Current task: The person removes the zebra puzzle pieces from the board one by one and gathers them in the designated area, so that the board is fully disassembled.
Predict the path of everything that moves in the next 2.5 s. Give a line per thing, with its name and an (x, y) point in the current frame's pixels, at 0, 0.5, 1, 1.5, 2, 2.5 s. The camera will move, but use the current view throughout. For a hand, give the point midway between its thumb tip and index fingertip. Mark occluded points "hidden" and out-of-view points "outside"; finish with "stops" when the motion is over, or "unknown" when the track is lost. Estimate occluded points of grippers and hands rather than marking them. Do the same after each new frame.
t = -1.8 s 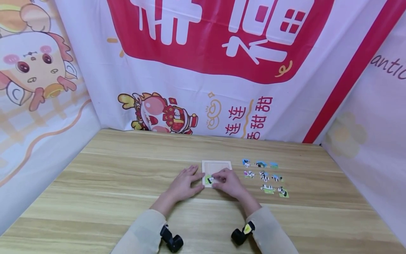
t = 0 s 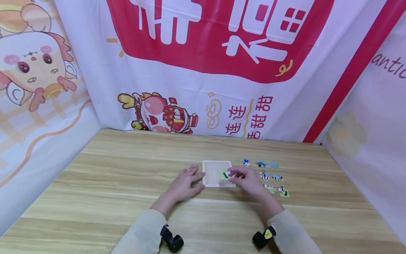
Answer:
green zebra puzzle piece: (226, 174) (247, 178) (251, 184) stops
right hand: (225, 174) (245, 177) (251, 183) stops

